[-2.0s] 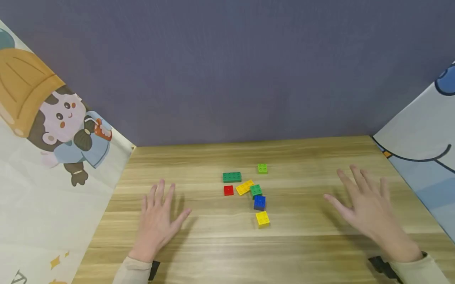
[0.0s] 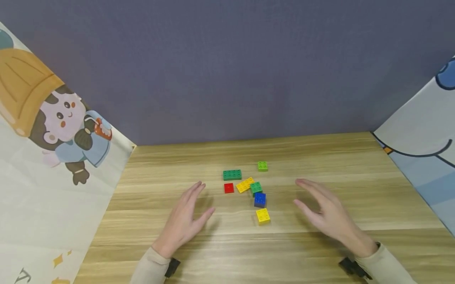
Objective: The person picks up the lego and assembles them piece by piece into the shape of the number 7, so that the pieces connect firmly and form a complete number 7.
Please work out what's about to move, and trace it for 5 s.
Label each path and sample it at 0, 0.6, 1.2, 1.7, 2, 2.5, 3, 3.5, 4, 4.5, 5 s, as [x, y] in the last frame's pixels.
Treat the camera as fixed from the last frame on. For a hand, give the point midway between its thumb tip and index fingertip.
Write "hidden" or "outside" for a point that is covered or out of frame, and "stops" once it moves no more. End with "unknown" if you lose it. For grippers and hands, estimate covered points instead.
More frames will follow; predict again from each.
left hand: [210, 198] [220, 199] [234, 199] [244, 198] [247, 197] [253, 196] [259, 197] [262, 200] [260, 202] stops
right hand: [300, 194] [292, 200] [280, 207] [276, 212] [274, 213] [273, 215] [270, 216] stops

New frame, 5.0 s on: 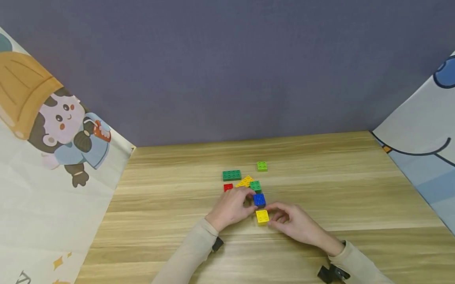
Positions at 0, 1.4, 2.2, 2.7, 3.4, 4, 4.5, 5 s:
yellow square lego brick: [262, 217] [268, 212] [273, 206] [273, 204] [272, 200] [267, 196] [262, 197] [262, 197]
right hand: [268, 219] [273, 215] [279, 207] [279, 204] [279, 201] [273, 197] [268, 198] [267, 199]

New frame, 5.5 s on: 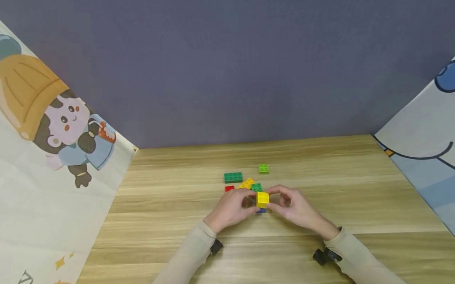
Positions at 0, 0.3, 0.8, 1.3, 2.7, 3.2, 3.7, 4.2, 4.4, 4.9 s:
right hand: [268, 202] [268, 202] [264, 201] [265, 203] [267, 204] [266, 205] [268, 204] [270, 193] [269, 189] [266, 188]

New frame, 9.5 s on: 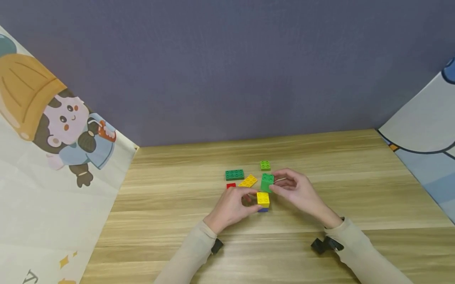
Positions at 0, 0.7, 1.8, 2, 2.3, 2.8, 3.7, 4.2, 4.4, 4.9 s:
green square lego brick: [267, 182] [265, 191] [265, 193] stops
left hand: [263, 202] [264, 203] [265, 203] [265, 203] [264, 203] [265, 203] [259, 201] [251, 189] [251, 186] [251, 184]
right hand: [273, 183] [272, 191] [269, 195] [269, 197] stops

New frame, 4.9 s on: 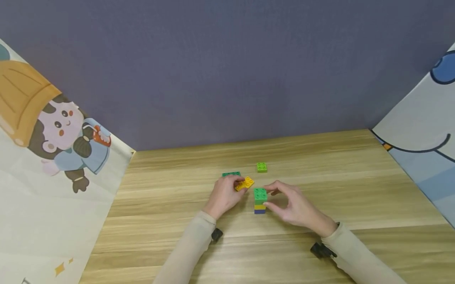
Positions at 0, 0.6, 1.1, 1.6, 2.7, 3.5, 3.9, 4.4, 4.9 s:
long yellow lego brick: [245, 184] [246, 184] [245, 184] [244, 184] [243, 184] [248, 189] [251, 192] [254, 193] [255, 194]
left hand: [248, 186] [249, 185] [248, 185] [247, 185] [246, 186] [251, 193] [253, 196] [256, 196] [259, 197]

